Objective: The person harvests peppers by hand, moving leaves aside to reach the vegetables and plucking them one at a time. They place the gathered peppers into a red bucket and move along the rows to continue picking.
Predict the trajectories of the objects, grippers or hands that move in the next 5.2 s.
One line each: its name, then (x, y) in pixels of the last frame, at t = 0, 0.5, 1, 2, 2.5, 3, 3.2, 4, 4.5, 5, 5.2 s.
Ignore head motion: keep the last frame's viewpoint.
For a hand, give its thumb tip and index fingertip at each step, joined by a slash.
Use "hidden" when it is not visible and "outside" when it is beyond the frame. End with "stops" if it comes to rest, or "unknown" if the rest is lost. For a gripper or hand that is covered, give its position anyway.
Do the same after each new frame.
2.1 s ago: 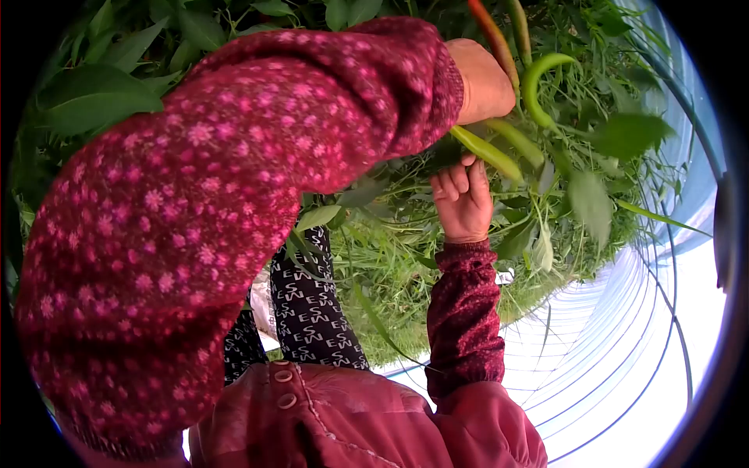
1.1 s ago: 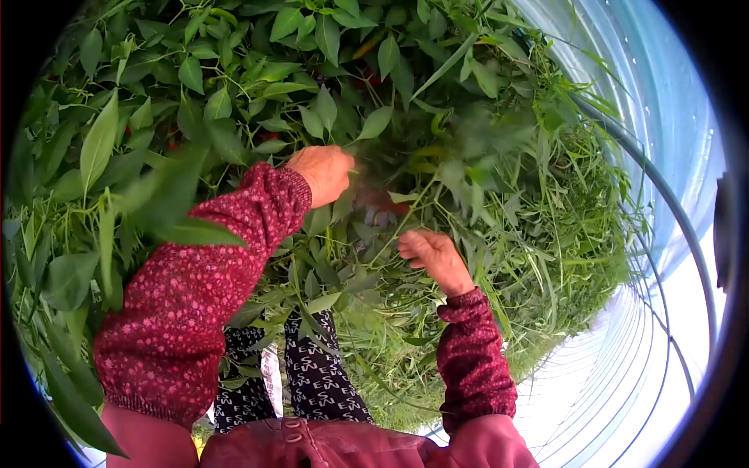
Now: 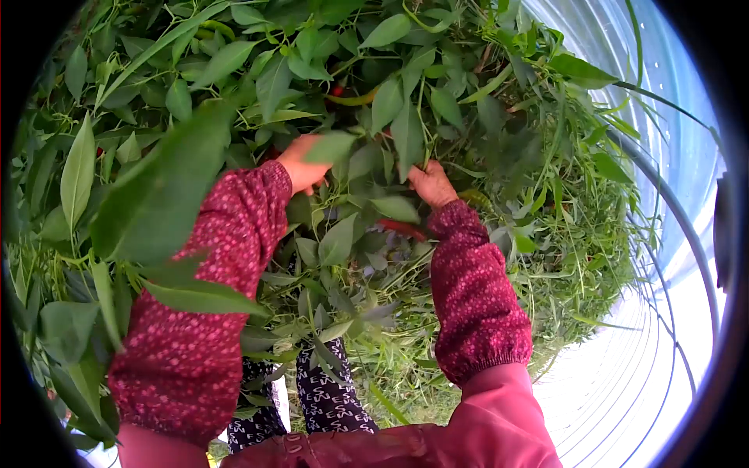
bunch of red chili peppers: hidden (340, 164) hidden hidden (388, 195) (434, 186) (358, 242) (361, 197) (364, 160) (317, 225) (306, 241)
left hand: (332, 161)/(335, 151) (366, 105)/(374, 104) (322, 127)/(335, 106) (349, 162)/(361, 156) (462, 194)/(453, 178) (492, 158)/(489, 172) (392, 212)/(395, 214) (435, 178)/(439, 170) (419, 163)/(420, 165) (353, 243)/(361, 226) (352, 253)/(359, 242)
right hand: (401, 167)/(397, 166) (386, 164)/(384, 150) (389, 149)/(401, 140) (475, 217)/(471, 207) (456, 200)/(450, 187) (466, 195)/(457, 188) (469, 193)/(464, 190) (441, 202)/(432, 197) (452, 202)/(451, 192) (452, 192)/(451, 183) (433, 184)/(432, 174)

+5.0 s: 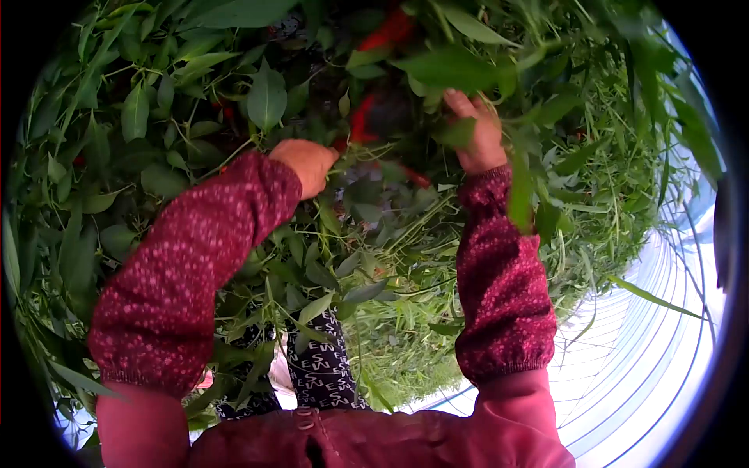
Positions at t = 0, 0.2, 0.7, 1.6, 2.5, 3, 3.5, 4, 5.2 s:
bunch of red chili peppers: (241, 171) (246, 194) (274, 216) (357, 197) (298, 259) (327, 251) (335, 251) (318, 271) (221, 437)
left hand: (316, 182)/(327, 156) (314, 198)/(322, 181) (344, 203)/(345, 190) (387, 161)/(378, 149) (345, 240)/(333, 238) (369, 242)/(349, 232) (381, 239)/(367, 239) (354, 275)/(351, 259) (212, 442)/(210, 418)
right hand: (452, 89)/(449, 77) (418, 80)/(416, 66) (367, 151)/(362, 154) (422, 165)/(405, 175) (378, 166)/(374, 173) (366, 164)/(361, 172) (359, 165)/(361, 171) (371, 166)/(361, 175) (203, 360)/(196, 348)

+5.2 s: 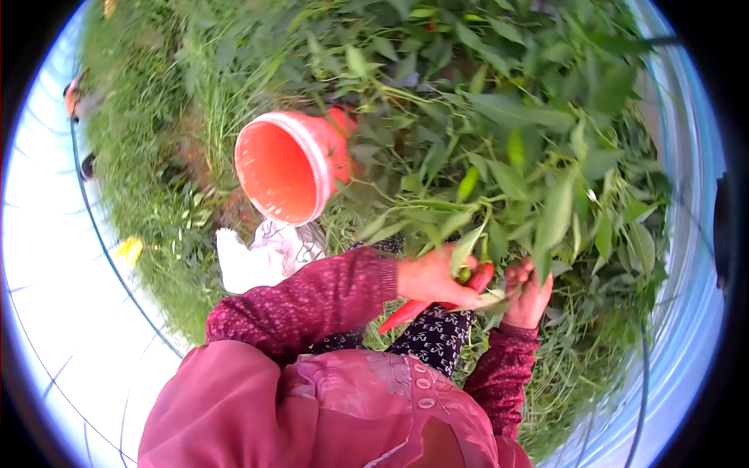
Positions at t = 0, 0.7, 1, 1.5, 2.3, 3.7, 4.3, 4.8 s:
left hand: (478, 297)/(469, 279) (345, 206)/(344, 199) (617, 290)/(609, 286) (579, 203)/(578, 204) (609, 225)/(610, 229) (590, 321)/(596, 322) (573, 329)/(576, 326) (573, 326)/(574, 323)
right hand: (540, 258)/(537, 249) (551, 278)/(545, 270) (585, 280)/(588, 271) (621, 224)/(620, 225) (607, 283)/(605, 278) (573, 347)/(574, 343) (642, 235)/(645, 235) (613, 285)/(624, 265)

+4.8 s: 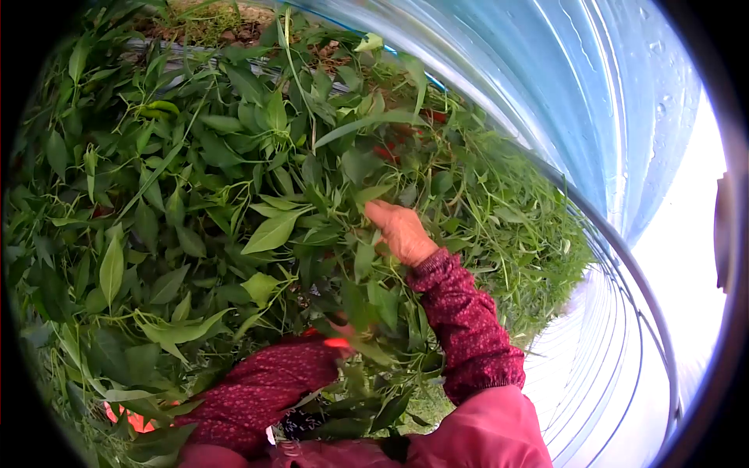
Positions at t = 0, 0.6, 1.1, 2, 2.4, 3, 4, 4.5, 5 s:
left hand: (380, 328)/(385, 314) (319, 313)/(320, 287) (281, 296)/(285, 279) (363, 224)/(362, 214) (309, 234)/(342, 204) (338, 258)/(359, 228) (444, 200)/(450, 194) (334, 257)/(331, 257) (470, 248)/(479, 249)
right hand: (378, 239)/(363, 209) (362, 263)/(330, 235) (356, 262)/(333, 225) (337, 280)/(323, 257) (407, 182)/(404, 177) (426, 208)/(414, 203) (436, 304)/(429, 291) (425, 308)/(420, 290) (413, 292)/(401, 278)

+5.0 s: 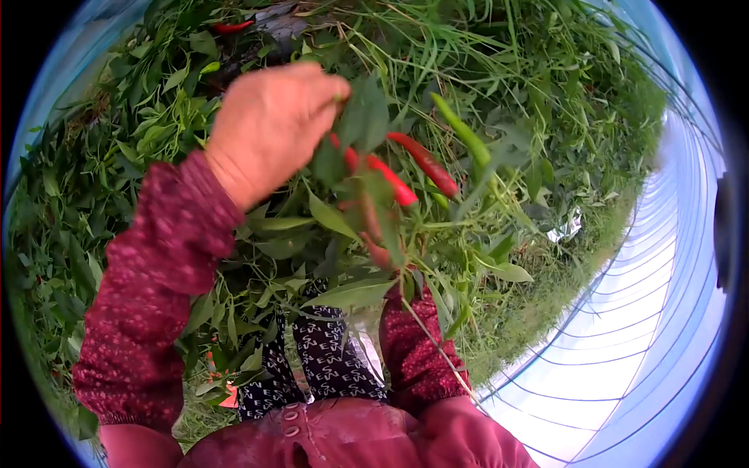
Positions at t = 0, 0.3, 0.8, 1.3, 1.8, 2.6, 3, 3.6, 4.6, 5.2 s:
bunch of red chili peppers: hidden (266, 192) (237, 304) (236, 237) (240, 182) (166, 168) (169, 188) (173, 211) (154, 282) (148, 303)
left hand: (317, 106)/(337, 97) (378, 236)/(384, 225) (322, 318)/(314, 305) (297, 144)/(292, 136) (325, 234)/(321, 225) (288, 154)/(294, 140) (281, 191)/(281, 176) (259, 227)/(255, 195) (184, 290)/(186, 284) (176, 305)/(175, 292)
right hand: (374, 189)/(363, 175) (369, 193)/(356, 174) (353, 187)/(341, 168) (353, 207)/(330, 190) (348, 227)/(331, 211) (311, 173)/(309, 167) (332, 201)/(328, 164) (352, 178)/(342, 157) (112, 238)/(112, 238) (187, 204)/(176, 178)

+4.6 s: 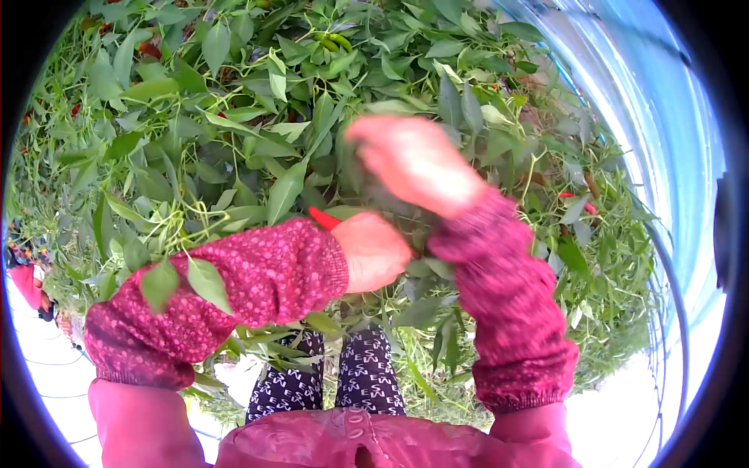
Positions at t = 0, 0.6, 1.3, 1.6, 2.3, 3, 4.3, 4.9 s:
bunch of red chili peppers: (325, 219) (272, 221) (315, 280) (304, 254) hidden hidden (337, 228) (271, 172)
red chili pepper: hidden (408, 179) (347, 235) (320, 203) hidden hidden hidden (249, 124)
red chili pepper: hidden hidden hidden hidden hidden hidden (519, 168) (357, 134)
left hand: (383, 271)/(381, 264) (330, 265)/(342, 251) (331, 249)/(346, 228) (308, 223)/(314, 208) (416, 262)/(414, 260) (395, 276)/(394, 275) (392, 250)/(399, 238) (273, 145)/(282, 114)
right hand: (376, 148)/(363, 141) (430, 199)/(435, 166) (371, 233)/(378, 225) (413, 276)/(410, 254) (450, 250)/(433, 232) (503, 150)/(508, 140) (518, 197)/(518, 182) (347, 166)/(346, 141)

